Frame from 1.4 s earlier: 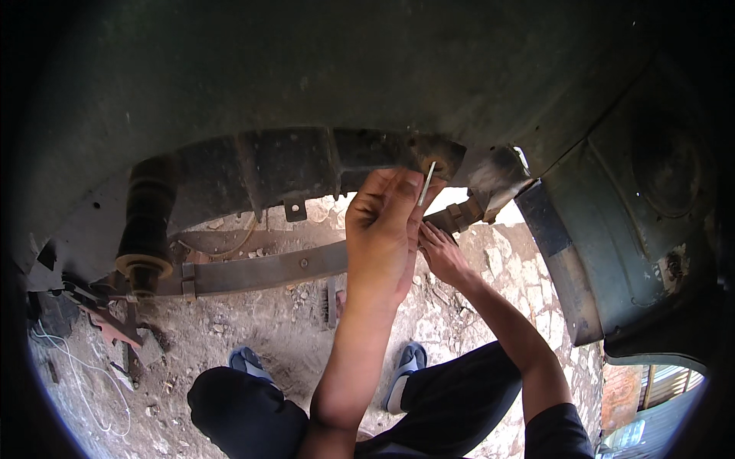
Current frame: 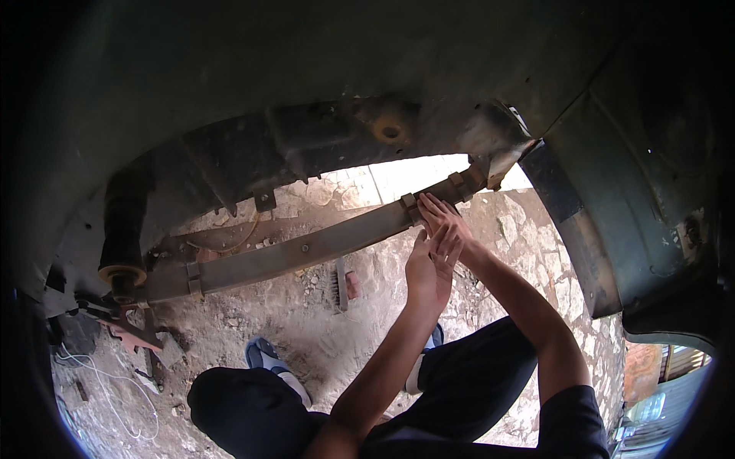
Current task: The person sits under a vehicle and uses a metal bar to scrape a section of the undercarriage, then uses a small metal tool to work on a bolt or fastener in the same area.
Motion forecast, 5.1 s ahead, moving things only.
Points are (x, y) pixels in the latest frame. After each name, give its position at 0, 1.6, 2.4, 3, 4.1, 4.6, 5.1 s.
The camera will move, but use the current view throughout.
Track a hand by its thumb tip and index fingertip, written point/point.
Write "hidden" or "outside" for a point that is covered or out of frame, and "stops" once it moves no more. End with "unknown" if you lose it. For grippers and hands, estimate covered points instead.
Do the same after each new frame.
thin metal rod: hidden (391, 179) (392, 139) (386, 141) (370, 137) (372, 140) hidden
left hand: (432, 234)/(432, 226) (395, 193)/(412, 172) (394, 148)/(398, 133) (366, 154)/(396, 135) (301, 145)/(371, 122) (320, 164)/(351, 137) (354, 167)/(365, 119)

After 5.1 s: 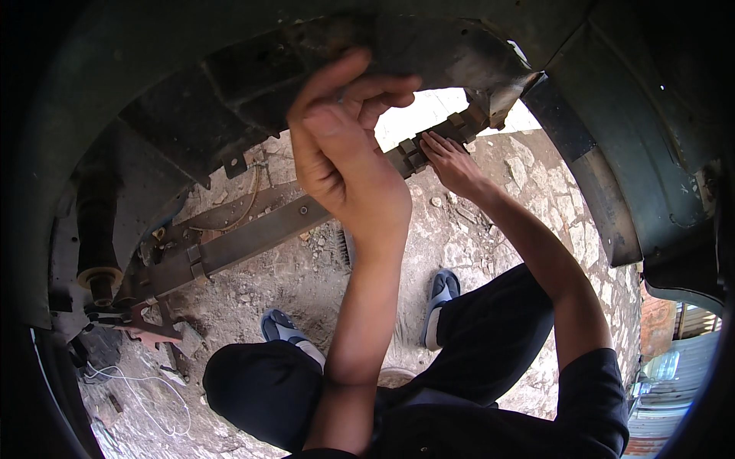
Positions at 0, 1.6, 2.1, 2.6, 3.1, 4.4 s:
left hand: (313, 105)/(326, 54) (359, 87)/(325, 63) (358, 73)/(328, 56) (372, 83)/(341, 51) (380, 73)/(358, 51) (376, 88)/(358, 55)

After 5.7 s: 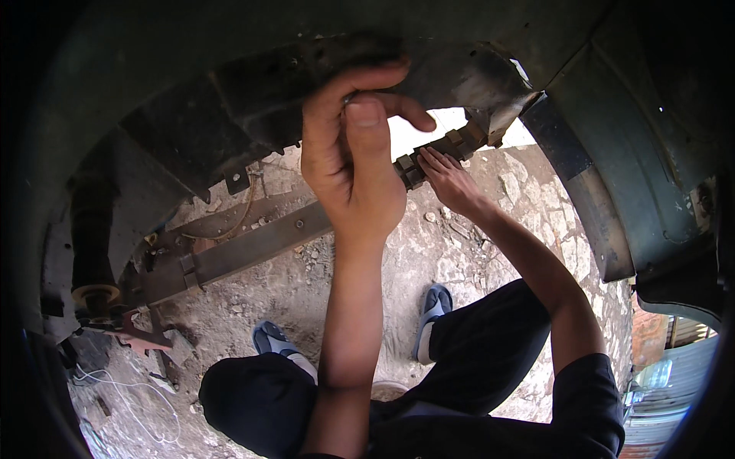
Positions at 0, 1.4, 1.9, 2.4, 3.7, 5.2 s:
thin metal rod: (349, 99) hidden hidden hidden (355, 83) (344, 78)
left hand: (360, 111)/(376, 69) (375, 118)/(366, 60) (384, 113)/(373, 66) (385, 123)/(363, 75) (363, 156)/(327, 55) (337, 150)/(306, 63)

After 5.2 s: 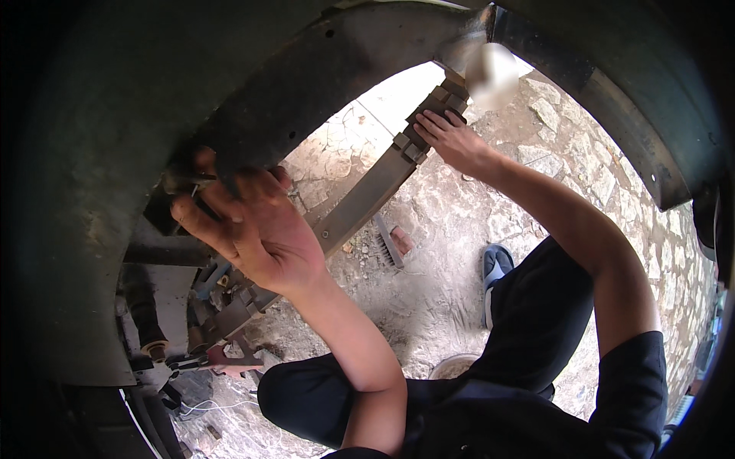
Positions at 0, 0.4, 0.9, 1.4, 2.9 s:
thin metal rod: (204, 177) (201, 182) (193, 193) (199, 173) (198, 169)
left hand: (236, 221)/(169, 198) (253, 212)/(179, 207) (244, 202)/(173, 190) (243, 215)/(180, 213) (238, 215)/(178, 210)

